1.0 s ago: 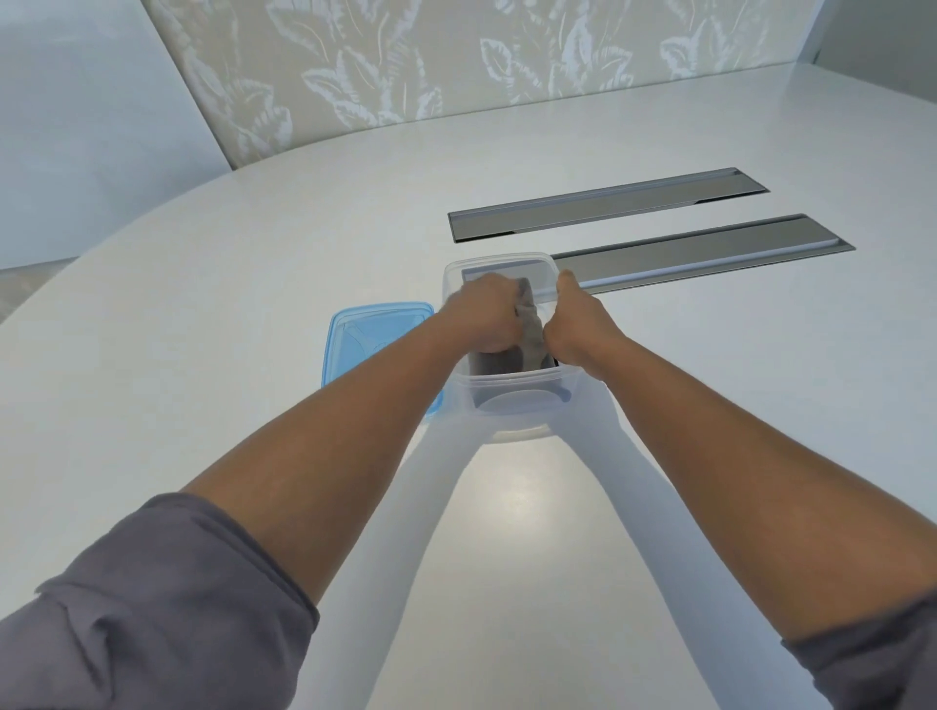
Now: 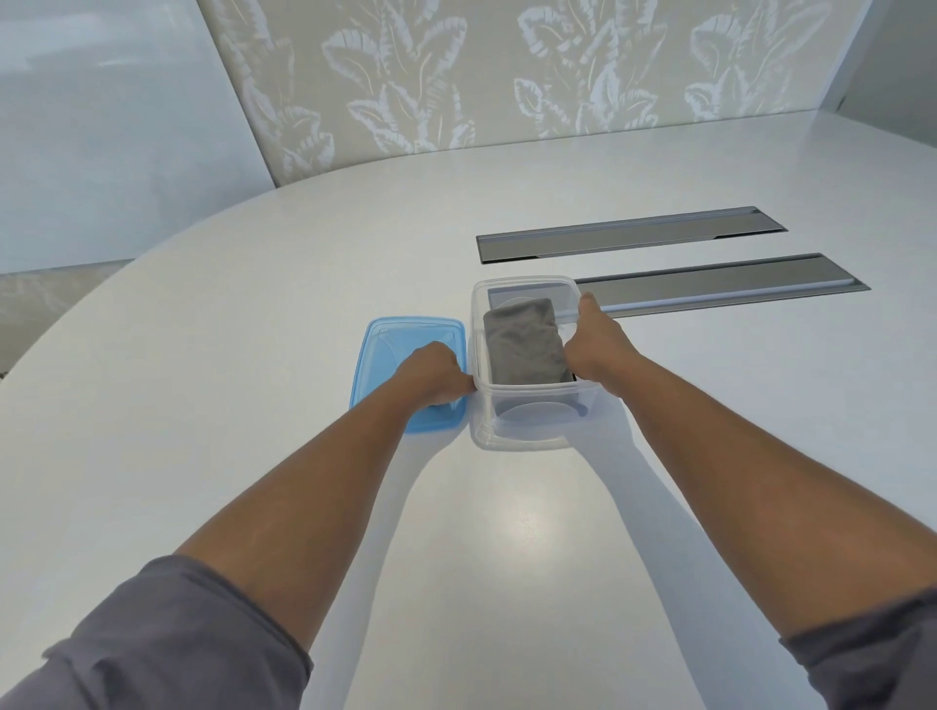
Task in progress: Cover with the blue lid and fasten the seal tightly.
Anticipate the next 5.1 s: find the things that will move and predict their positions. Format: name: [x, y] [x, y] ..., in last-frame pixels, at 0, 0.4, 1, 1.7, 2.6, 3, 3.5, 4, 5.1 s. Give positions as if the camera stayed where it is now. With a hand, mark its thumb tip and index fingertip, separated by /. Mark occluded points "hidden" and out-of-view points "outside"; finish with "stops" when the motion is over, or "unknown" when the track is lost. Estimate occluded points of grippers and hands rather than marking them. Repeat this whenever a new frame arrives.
blue plastic lid: [410, 372] [403, 353] [429, 277] [512, 288] [522, 339] stops
left hand: [474, 385]/[446, 382] [450, 347]/[427, 353] [436, 263]/[414, 262] [470, 292]/[473, 267] [464, 320]/[465, 315] [465, 312]/[460, 326] [503, 324]/[483, 286] [501, 319]/[479, 286] [470, 281]/[473, 305]
right hand: [563, 344]/[583, 299] [559, 343]/[581, 301] [562, 343]/[569, 310] [574, 254]/[560, 271] [557, 307]/[555, 306] [558, 306]/[563, 313] [531, 321]/[551, 286] [514, 322]/[548, 302] [515, 323]/[550, 291]

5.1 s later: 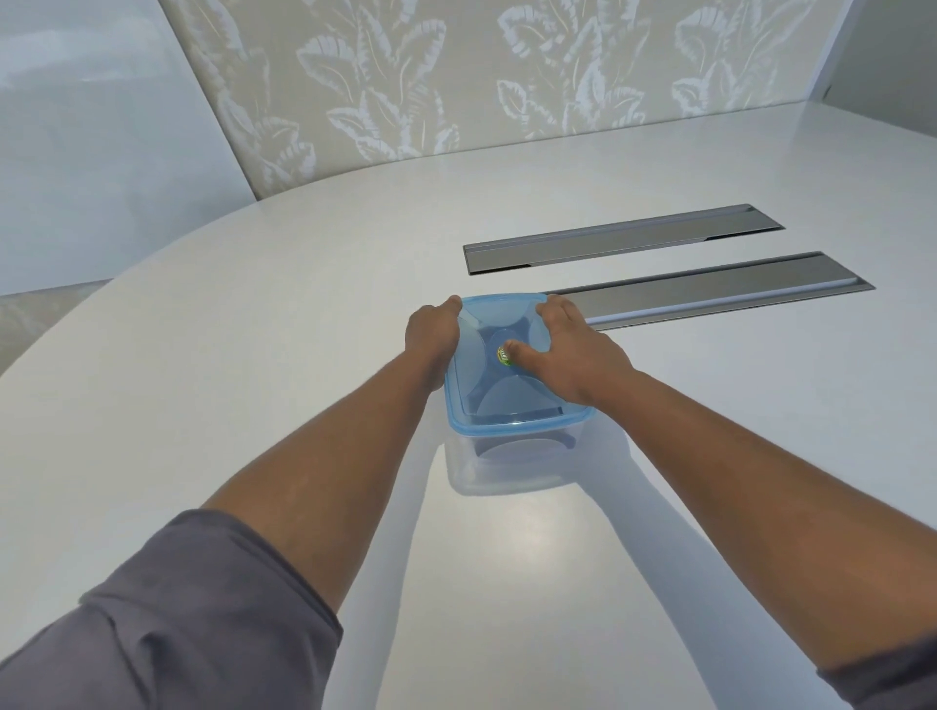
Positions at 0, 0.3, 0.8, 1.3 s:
left hand: [456, 298]/[460, 323] [456, 303]/[458, 323] [468, 322]/[462, 315] [434, 369]/[458, 361]
right hand: [503, 344]/[540, 306] [504, 344]/[539, 305] [504, 343]/[539, 310] [549, 366]/[531, 347]

